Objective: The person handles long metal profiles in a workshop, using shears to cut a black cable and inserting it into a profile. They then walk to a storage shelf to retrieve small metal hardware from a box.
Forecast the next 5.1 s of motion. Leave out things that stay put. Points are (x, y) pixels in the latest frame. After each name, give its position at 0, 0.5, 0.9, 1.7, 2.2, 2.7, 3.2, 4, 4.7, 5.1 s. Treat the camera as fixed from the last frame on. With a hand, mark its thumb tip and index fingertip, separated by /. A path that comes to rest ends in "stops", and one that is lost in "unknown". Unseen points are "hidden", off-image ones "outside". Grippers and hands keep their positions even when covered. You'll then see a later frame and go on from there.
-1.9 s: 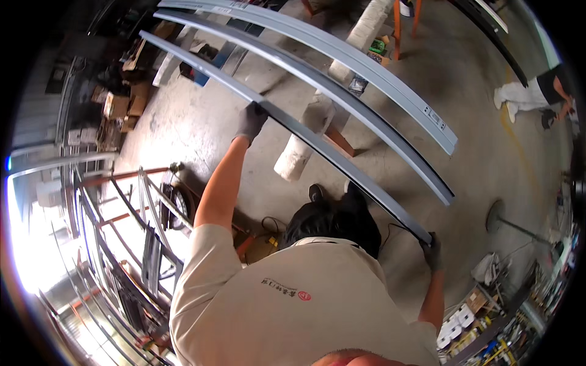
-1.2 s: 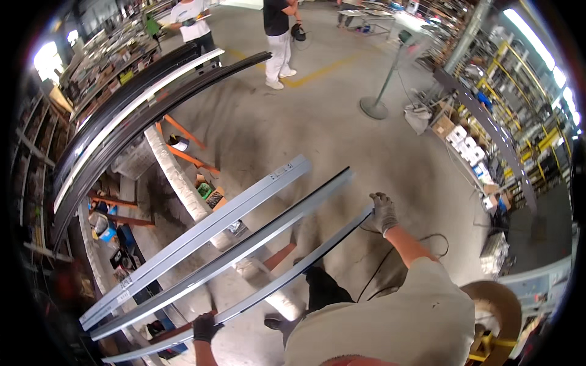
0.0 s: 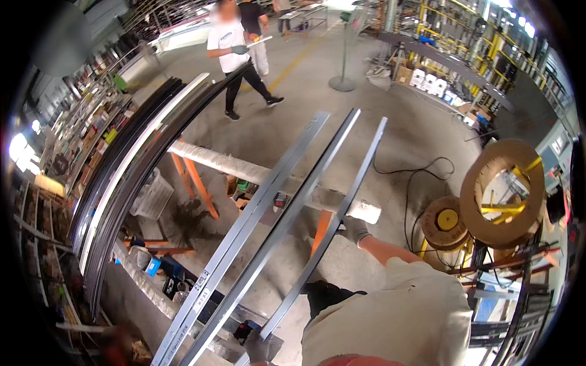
long gray metal profile: (309, 267) (311, 251) (313, 261) (279, 297) (289, 305) (295, 289) (295, 285) (280, 301) (288, 314) (279, 319)
left hand: (275, 332)/(263, 333) (268, 337)/(256, 336) (267, 341)/(256, 335) (247, 361)/(236, 355) outside outside outside/(250, 364) outside outside outside
right hand: (335, 233)/(341, 222) (338, 224)/(339, 224) (326, 252)/(332, 251) (304, 277)/(308, 276) (318, 272)/(323, 274) (306, 293)/(310, 291) (275, 348)/(276, 349) (273, 340)/(276, 340) (288, 332)/(297, 332) outside

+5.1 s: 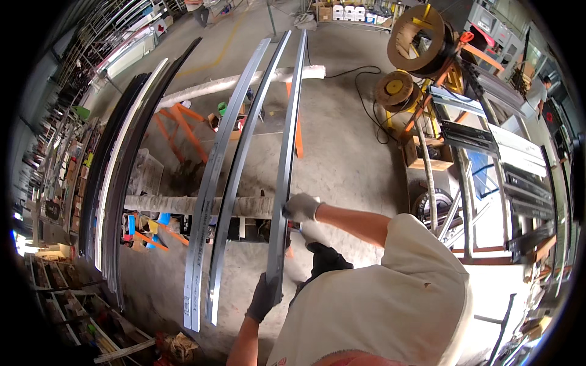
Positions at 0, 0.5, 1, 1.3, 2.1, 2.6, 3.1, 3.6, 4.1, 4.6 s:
long gray metal profile: (286, 165) (287, 169) (291, 165) (291, 161) (279, 177) (284, 169) (287, 127) (282, 136) (295, 118) (299, 101)
black rubber cable strip: (353, 70) (286, 277) (301, 320) (305, 297) (338, 70) stops
left hand: (278, 282)/(275, 282) (283, 267)/(284, 262) (295, 261)/(291, 252) (306, 267)/(305, 262) (279, 288)/(282, 281) (256, 283)/(251, 278) (296, 130)/(289, 119) (288, 169)/(277, 159) (288, 105)/(283, 109) (290, 96)/(290, 104)
right hand: (289, 216)/(295, 215) (285, 301)/(288, 298) (308, 361)/(311, 354) (307, 320)/(307, 316) (391, 303)/(394, 303) (386, 269)/(389, 270) (393, 192)/(395, 195) (385, 121)/(389, 124) (312, 61)/(308, 59) (303, 66)/(303, 65)

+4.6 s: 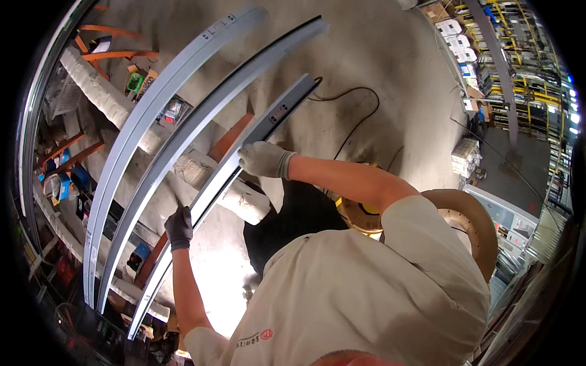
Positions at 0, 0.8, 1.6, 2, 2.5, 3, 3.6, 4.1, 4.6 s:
long gray metal profile: (206, 199) (211, 192) (206, 199) (208, 198) (203, 210) (171, 240) (171, 236) (167, 249) (159, 238)
left hand: (187, 209)/(185, 213) (186, 208)/(182, 214) (190, 204)/(186, 212) (188, 206)/(184, 209) (192, 206)/(191, 211) (185, 219)/(180, 215) (184, 229)/(185, 226) (176, 246)/(173, 238) (176, 298)/(172, 296)
right hand: (248, 165)/(250, 161) (302, 105)/(306, 95) (261, 147)/(262, 144) (233, 181)/(233, 176) (219, 207)/(217, 204) (196, 207)/(189, 200) (186, 206)/(191, 197) (192, 205)/(198, 195) (177, 215)/(178, 205)

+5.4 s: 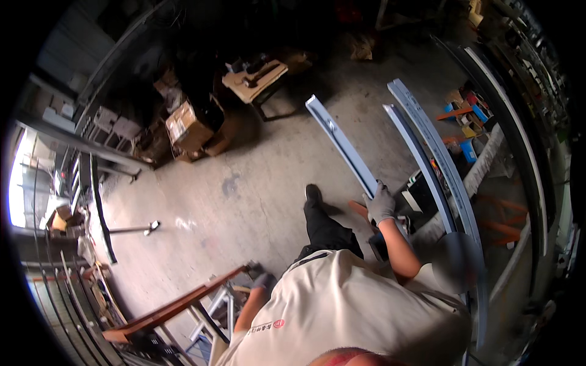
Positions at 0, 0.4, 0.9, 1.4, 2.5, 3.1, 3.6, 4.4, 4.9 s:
long gray metal profile: (377, 194) (345, 159) (401, 206) (424, 215) (451, 171) (432, 185) (429, 182) (424, 194) (420, 222)
black rubber cable strip: outside outside outside outside (379, 119) (366, 130) (361, 129) (362, 143) (347, 150)
left hand: (274, 280)/(272, 280) (253, 211)/(252, 212) (315, 84)/(319, 85) (348, 116)/(348, 125) (385, 130)/(371, 129) (376, 147)/(362, 147) (374, 145)/(358, 151) (372, 150)/(359, 158) (342, 181)/(345, 183)
right hand: (365, 195)/(380, 181) (325, 141)/(333, 133) (338, 131)/(345, 122) (371, 144)/(385, 139) (359, 103)/(364, 107) (354, 119)/(354, 126) (352, 117)/(354, 127) (356, 132)/(352, 142) (339, 140)/(330, 147)

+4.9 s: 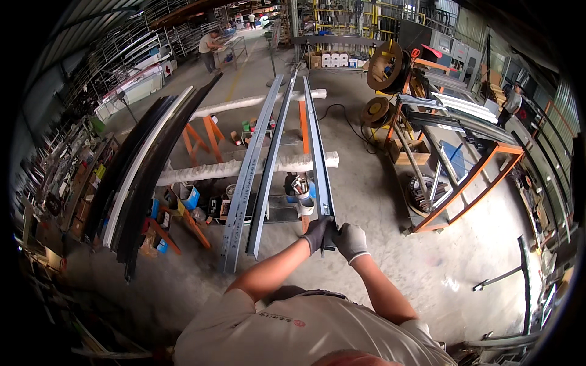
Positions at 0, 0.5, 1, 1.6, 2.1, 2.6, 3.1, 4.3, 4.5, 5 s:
long gray metal profile: (318, 156) (313, 148) (309, 168) (314, 184) (312, 182) (297, 182) (297, 172) (295, 137) (302, 129) (307, 111)
black rubber cable strip: (334, 221) (339, 232) (319, 267) (321, 280) (336, 106) stops
left hand: (335, 226)/(332, 225) (333, 214)/(336, 219) (316, 203)/(321, 208) (317, 216)/(324, 220) (316, 225)/(318, 231) (287, 255)/(285, 258) (283, 250)/(282, 252) (290, 191)/(276, 189) (295, 154)/(288, 150) (310, 108)/(303, 110)
right hand: (335, 231)/(342, 234) (329, 242)/(337, 242) (318, 301)/(325, 304) (321, 310)/(328, 312) (325, 308)/(337, 313) (357, 350)/(362, 352) (380, 311)/(385, 313) (392, 150)/(395, 151) (379, 131)/(382, 131) (350, 101)/(351, 101)

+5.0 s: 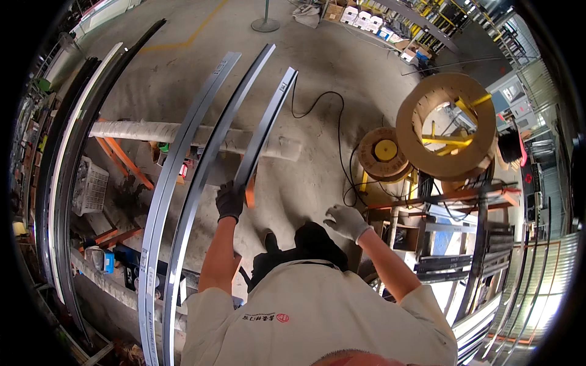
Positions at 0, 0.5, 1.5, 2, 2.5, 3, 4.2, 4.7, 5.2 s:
long gray metal profile: (234, 194) (245, 174) (246, 179) (242, 194) (232, 220) (220, 244) (216, 302) (217, 299) (215, 305)
left hand: (243, 188)/(231, 184) (234, 193)/(230, 203) (235, 198)/(232, 208) (236, 199)/(235, 208) (242, 182)/(238, 196) (213, 253)/(212, 263) (218, 337)/(209, 337) (216, 332)/(211, 330) (213, 349)/(206, 349)
right hand: (327, 222)/(330, 214) (282, 123)/(276, 116) (268, 146)/(269, 145) (255, 181)/(256, 178) (256, 174)/(241, 169) (251, 168)/(235, 168) (236, 236)/(222, 236) (236, 227)/(223, 229) (242, 224)/(227, 222)

